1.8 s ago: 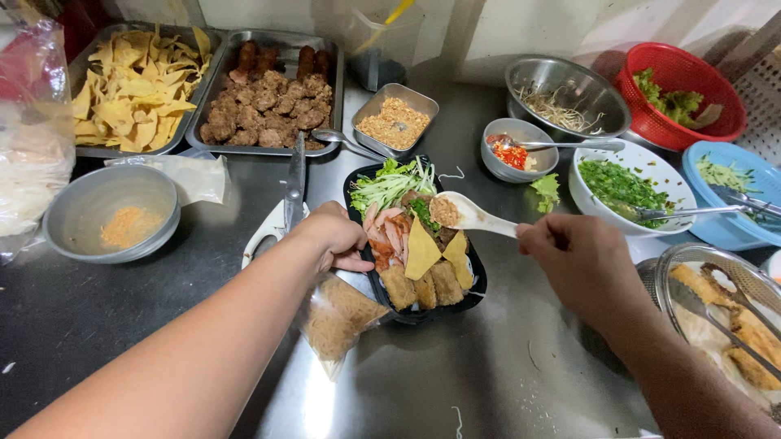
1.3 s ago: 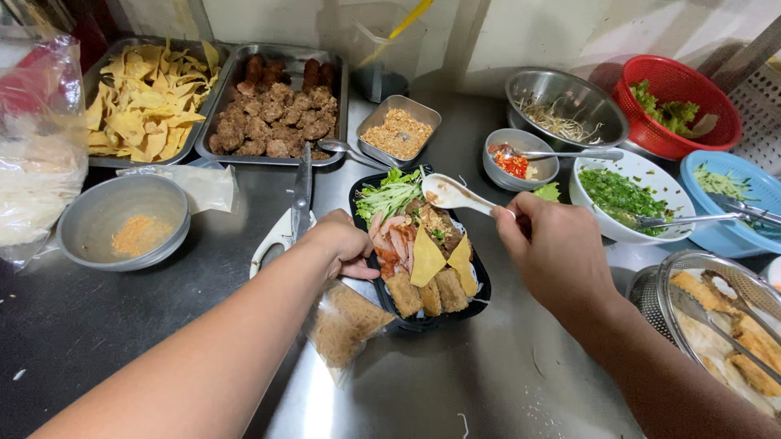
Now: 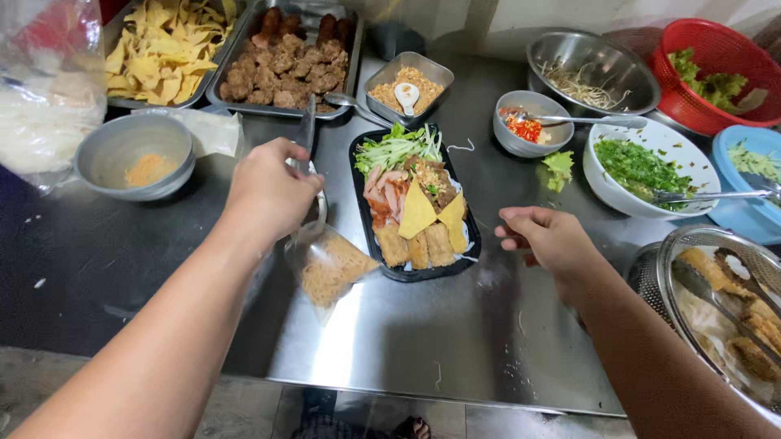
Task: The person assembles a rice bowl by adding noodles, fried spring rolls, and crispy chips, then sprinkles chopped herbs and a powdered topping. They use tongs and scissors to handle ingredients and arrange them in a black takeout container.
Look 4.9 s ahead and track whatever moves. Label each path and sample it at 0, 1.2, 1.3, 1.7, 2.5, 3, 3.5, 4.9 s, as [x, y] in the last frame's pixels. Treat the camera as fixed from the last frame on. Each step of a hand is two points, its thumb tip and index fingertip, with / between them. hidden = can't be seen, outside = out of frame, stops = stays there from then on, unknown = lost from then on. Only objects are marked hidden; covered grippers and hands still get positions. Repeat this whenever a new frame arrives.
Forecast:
black takeout container of food: [414, 201] [469, 229] [460, 211] stops
small clear bag of brown topping: [332, 268] [360, 210] [357, 208] [344, 188] stops
left hand: [317, 183]/[299, 164] [370, 206]/[333, 166] [370, 188]/[335, 144] [280, 100]/[275, 123] [217, 111]/[239, 107] [238, 160]/[262, 136] [196, 96]/[214, 113] [182, 103]/[202, 115]
right hand: [512, 218]/[501, 219] [541, 273]/[532, 281] [556, 266]/[550, 271] [372, 121]/[370, 117] [210, 64]/[159, 73] outside/[201, 41] [163, 9]/[131, 38] [217, 82]/[185, 93]

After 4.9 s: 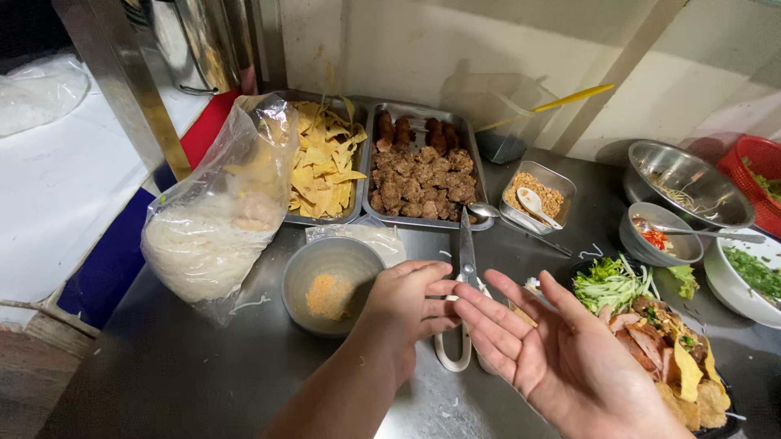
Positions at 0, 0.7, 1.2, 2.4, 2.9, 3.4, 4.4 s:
black takeout container of food: [653, 348] [653, 348] [653, 348] [605, 341] [602, 344] [611, 363] [640, 384]
small clear bag of brown topping: [527, 305] [527, 305] [527, 305] [534, 328] [529, 328] [535, 344] [554, 366]
left hand: [441, 266]/[445, 271] [497, 303]/[488, 296] [462, 286]/[449, 273] [535, 338]/[514, 288] [529, 340]/[504, 288] [534, 356]/[528, 307] [652, 401]/[628, 374]
right hand: [547, 276]/[489, 275] [590, 298]/[543, 288] [562, 391]/[521, 376] [688, 383]/[667, 373] [682, 389]/[662, 383] [691, 419]/[670, 410] [709, 401]/[706, 398]

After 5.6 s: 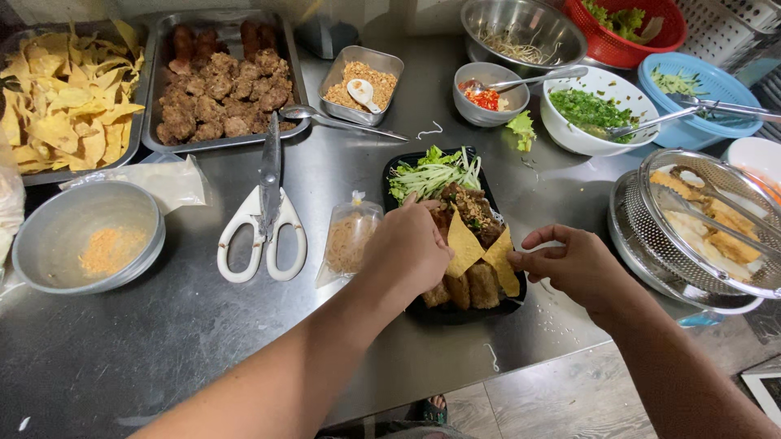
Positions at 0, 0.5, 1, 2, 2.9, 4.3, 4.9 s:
small clear bag of brown topping: [350, 240] [350, 240] [350, 240] [350, 240] [350, 240] [350, 240] [375, 254]
small cup of orange sauce: hidden hidden hidden hidden hidden [380, 145] [359, 185]
left hand: [449, 256]/[436, 266] [452, 262]/[436, 264] [456, 247]/[429, 244] [291, 221]/[281, 210] [83, 121]/[83, 111] [318, 251]/[298, 199] [368, 285]/[349, 238]
right hand: [513, 260]/[524, 253] [514, 261]/[525, 258] [521, 253]/[532, 254] [524, 178]/[531, 153] outside [376, 178]/[380, 122] [347, 207]/[371, 144]

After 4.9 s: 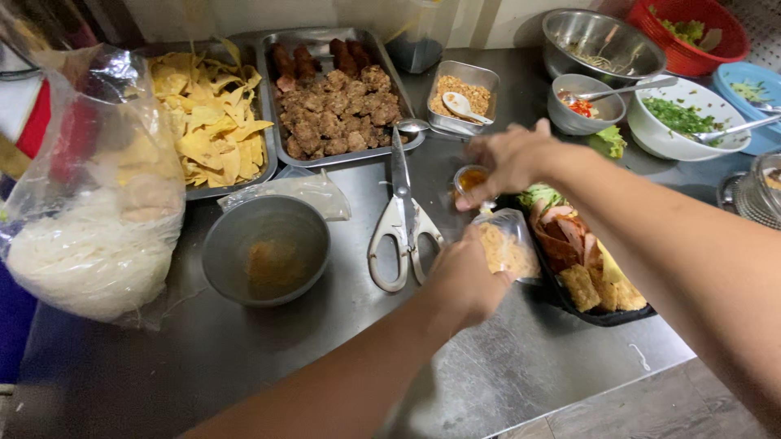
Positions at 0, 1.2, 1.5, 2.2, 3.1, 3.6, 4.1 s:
black takeout container of food: [583, 259] [583, 259] [583, 259] [583, 259] [567, 234] stops
left hand: [507, 274]/[474, 233] [475, 238]/[464, 241] [475, 235]/[468, 242] [464, 226]/[453, 232] [483, 217]/[452, 205] [486, 224]/[450, 212] [483, 227]/[446, 214]
right hand: [464, 204]/[474, 146] [763, 269]/[733, 257] outside/[749, 220] outside [633, 222]/[616, 232] [645, 224]/[626, 239] [646, 224]/[622, 239]

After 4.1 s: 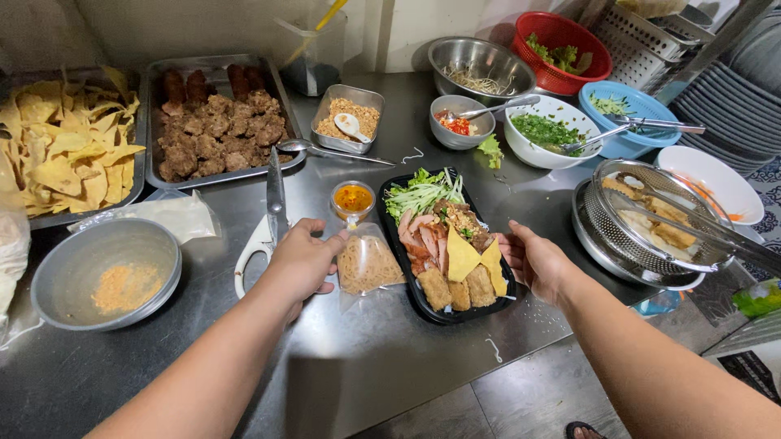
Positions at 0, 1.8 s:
left hand: [347, 235]/[324, 226] [328, 223]/[302, 214]
right hand: [512, 225]/[495, 240] [625, 220]/[596, 222]

